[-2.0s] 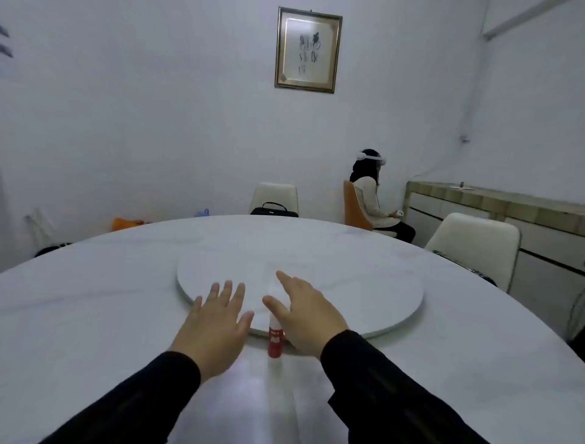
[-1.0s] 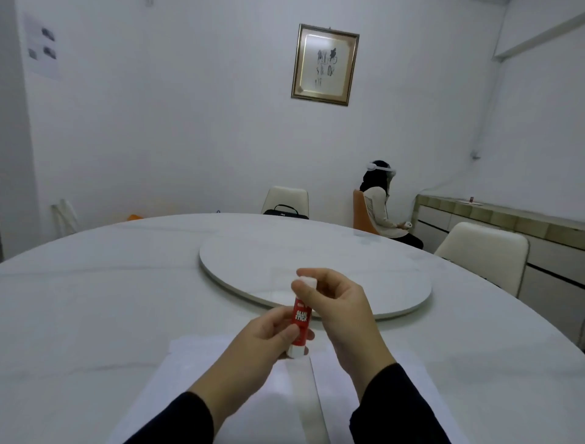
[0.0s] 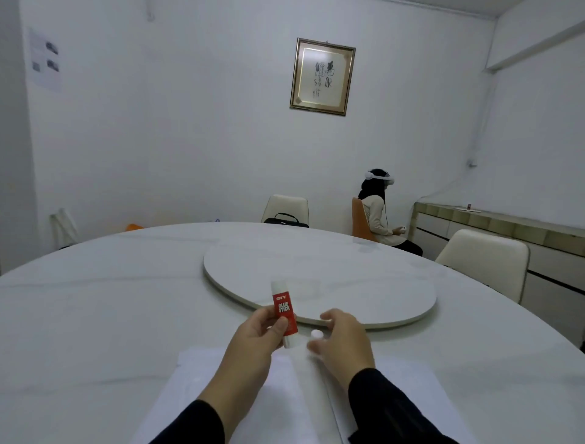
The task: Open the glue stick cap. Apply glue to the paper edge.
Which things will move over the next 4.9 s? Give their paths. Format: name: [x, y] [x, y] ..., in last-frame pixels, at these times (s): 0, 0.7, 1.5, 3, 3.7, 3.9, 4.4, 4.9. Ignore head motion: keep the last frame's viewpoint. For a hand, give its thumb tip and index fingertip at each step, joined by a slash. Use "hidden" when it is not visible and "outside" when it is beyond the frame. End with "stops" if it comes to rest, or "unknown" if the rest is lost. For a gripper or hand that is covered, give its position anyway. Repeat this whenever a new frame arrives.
red and white glue stick: [284, 312] [292, 315] [285, 310] [343, 319] [286, 330] [296, 355] [353, 388] [375, 374]
white paper sheet: [265, 403] [265, 403] [265, 403] [255, 428] [255, 442] [252, 442] [253, 433] [204, 430]
left hand: [284, 319]/[294, 307] [291, 304]/[302, 306] [289, 299]/[298, 301] [256, 367]/[263, 342] [259, 369]/[264, 339] [259, 370]/[265, 339] [268, 391]/[259, 345] [263, 409]/[234, 382]
right hand: [312, 336]/[318, 319] [304, 324]/[283, 356] [290, 332]/[289, 346] [363, 303]/[347, 312] [279, 328]/[282, 328] [288, 357]/[291, 356] [345, 388]/[347, 387] [368, 362]/[373, 373]

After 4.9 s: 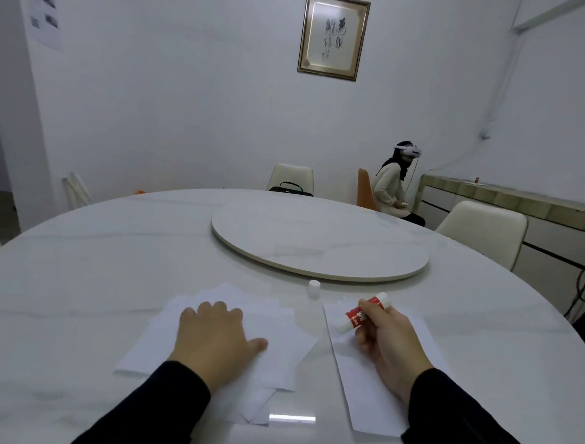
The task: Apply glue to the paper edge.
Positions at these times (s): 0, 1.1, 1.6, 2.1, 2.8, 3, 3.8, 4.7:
red and white glue stick: [363, 313] [300, 328] [366, 303] [336, 303] [306, 362] [316, 414] [343, 304] [312, 335]
white paper sheet: [219, 339] [208, 345] [228, 359] [253, 386] [255, 387] [252, 390] [213, 358] [211, 363]
left hand: [266, 334]/[242, 316] [276, 334]/[278, 303] [263, 321]/[280, 300] [284, 336]/[288, 308] [283, 339]/[288, 309] [284, 342]/[289, 309] [280, 342]/[275, 311] [281, 345]/[280, 310]
right hand: [357, 302]/[360, 311] [297, 330]/[299, 329] [360, 299]/[360, 300] [330, 300]/[330, 300] [300, 362]/[306, 361] [307, 416]/[306, 405] [334, 301]/[335, 304] [300, 338]/[299, 332]

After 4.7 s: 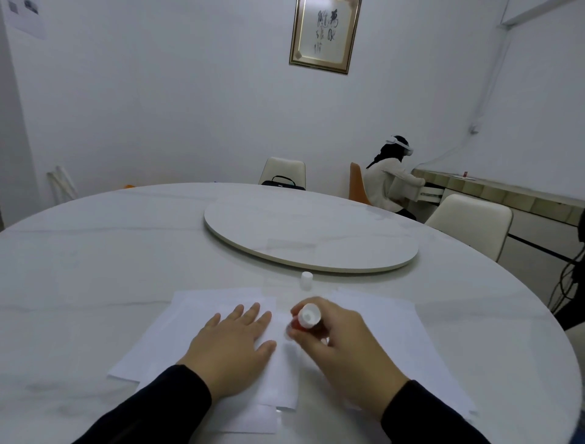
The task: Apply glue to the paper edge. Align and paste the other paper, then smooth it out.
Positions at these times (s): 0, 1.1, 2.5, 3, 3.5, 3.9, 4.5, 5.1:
red and white glue stick: [304, 321] [329, 247] [328, 263] stops
white paper sheet: [206, 352] [246, 338] [238, 345] [245, 343] [261, 365] [261, 365] hidden hidden
white paper sheet: [398, 343] [398, 343] [376, 347] [423, 313] [314, 261] [270, 315] [264, 336] [263, 337]
left hand: [274, 334]/[273, 301] [298, 329]/[283, 294] [297, 332]/[284, 297] [280, 307]/[275, 296] [233, 252]/[232, 201] [200, 309]/[204, 308] [190, 337]/[199, 332] [189, 338]/[203, 320]
right hand: [293, 326]/[292, 320] [328, 247]/[322, 248] [337, 321]/[339, 300] [410, 248]/[426, 247] [361, 228]/[364, 223] [316, 309]/[324, 296] [307, 330]/[309, 324] [305, 328]/[308, 321]

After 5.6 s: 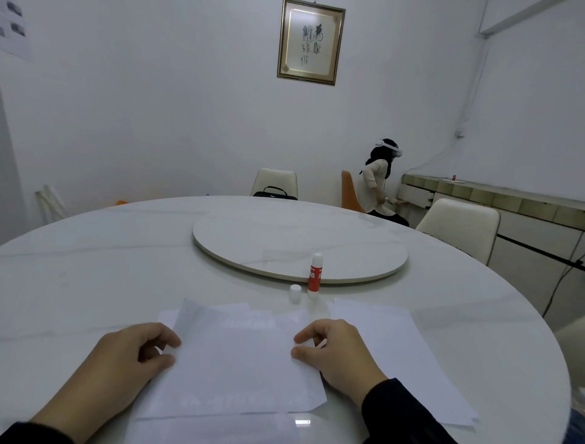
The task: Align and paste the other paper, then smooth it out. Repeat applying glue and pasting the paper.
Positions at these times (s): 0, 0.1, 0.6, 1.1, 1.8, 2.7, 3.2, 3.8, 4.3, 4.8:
white paper sheet: [236, 362] [236, 362] [236, 366] [240, 363] [237, 366] [238, 357] [377, 206] [350, 271] [354, 277] [354, 277]
white paper sheet: [215, 430] [215, 430] [215, 430] [215, 430] [215, 430] [215, 430] [222, 379] [224, 362] [243, 345] [243, 352]
left hand: [169, 364]/[179, 357] [168, 365]/[180, 358] [165, 370]/[176, 367] [235, 352]/[230, 312] [218, 347]/[213, 311] [207, 341]/[197, 305] [225, 351]/[218, 315] [227, 350]/[228, 316] [235, 338]/[269, 317] [280, 344]/[281, 308]
right hand: [291, 345]/[292, 337] [291, 343]/[293, 336] [289, 339]/[297, 323] [256, 353]/[277, 314] [274, 346]/[284, 316] [285, 327]/[298, 311] [417, 234]/[414, 235] [369, 283]/[373, 287] [305, 274]/[318, 274] [306, 270]/[312, 272]

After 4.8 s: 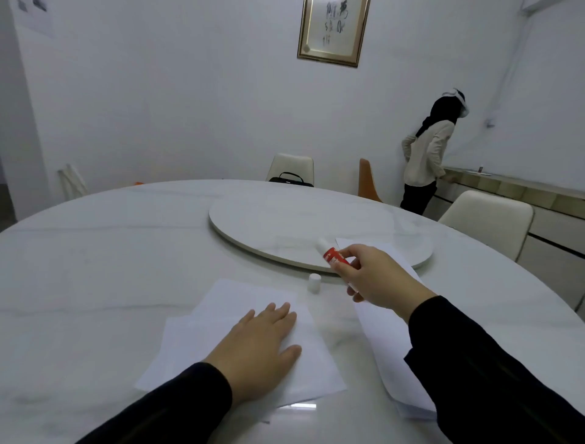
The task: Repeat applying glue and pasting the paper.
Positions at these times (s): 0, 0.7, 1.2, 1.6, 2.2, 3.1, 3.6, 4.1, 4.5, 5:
red and white glue stick: [336, 259] [314, 291] [325, 322] [380, 330] [334, 293] [324, 383] [453, 359] [356, 312] [328, 324] [380, 368]
white paper sheet: [265, 343] [261, 342] [263, 342] [263, 343] [258, 381] [267, 386] [245, 378] [234, 363] [231, 367] [238, 358]
left hand: [300, 335]/[301, 297] [297, 338]/[298, 301] [298, 340]/[298, 304] [279, 359]/[291, 309] [295, 340]/[287, 303] [292, 339]/[295, 306] [280, 345]/[246, 298] [303, 347]/[306, 309] [297, 349]/[304, 314] [291, 343]/[287, 307]
right hand: [329, 259]/[335, 261] [307, 289]/[308, 284] [316, 315]/[316, 310] [374, 328]/[369, 317] [327, 277]/[331, 289] [314, 374]/[317, 377] [474, 373]/[419, 331] [351, 303]/[348, 302] [323, 320]/[323, 319] [368, 360]/[368, 358]

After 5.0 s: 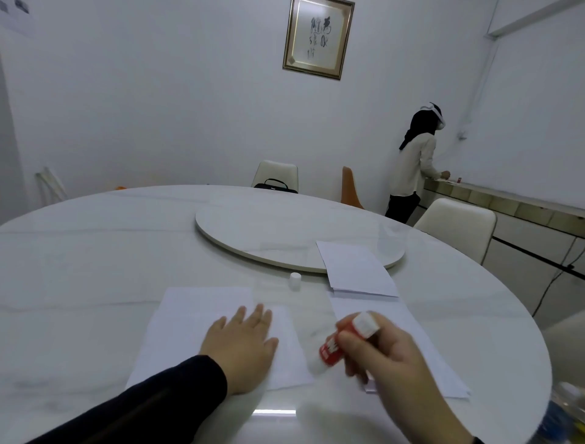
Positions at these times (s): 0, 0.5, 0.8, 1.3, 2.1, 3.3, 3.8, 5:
red and white glue stick: [343, 342] [353, 300] [302, 293] [304, 351] [344, 261] [311, 274] stops
white paper sheet: [224, 348] [235, 361] [240, 364] [242, 368] [234, 356] [270, 353] [260, 355] [255, 390]
white paper sheet: [398, 325] [398, 325] [398, 325] [398, 325] [398, 325] [392, 335] [390, 335] [268, 332]
left hand: [272, 333]/[269, 303] [269, 339]/[278, 310] [277, 331]/[282, 303] [277, 331]/[282, 303] [282, 342]/[276, 313] [295, 361]/[316, 338] [284, 365]/[307, 339] [203, 333]/[206, 334]
right hand: [335, 339]/[335, 338] [349, 291]/[345, 290] [297, 294]/[296, 296] [294, 347]/[296, 346] [341, 265]/[347, 251] [383, 356]/[385, 361] [417, 355]/[412, 368] [310, 322]/[311, 314]

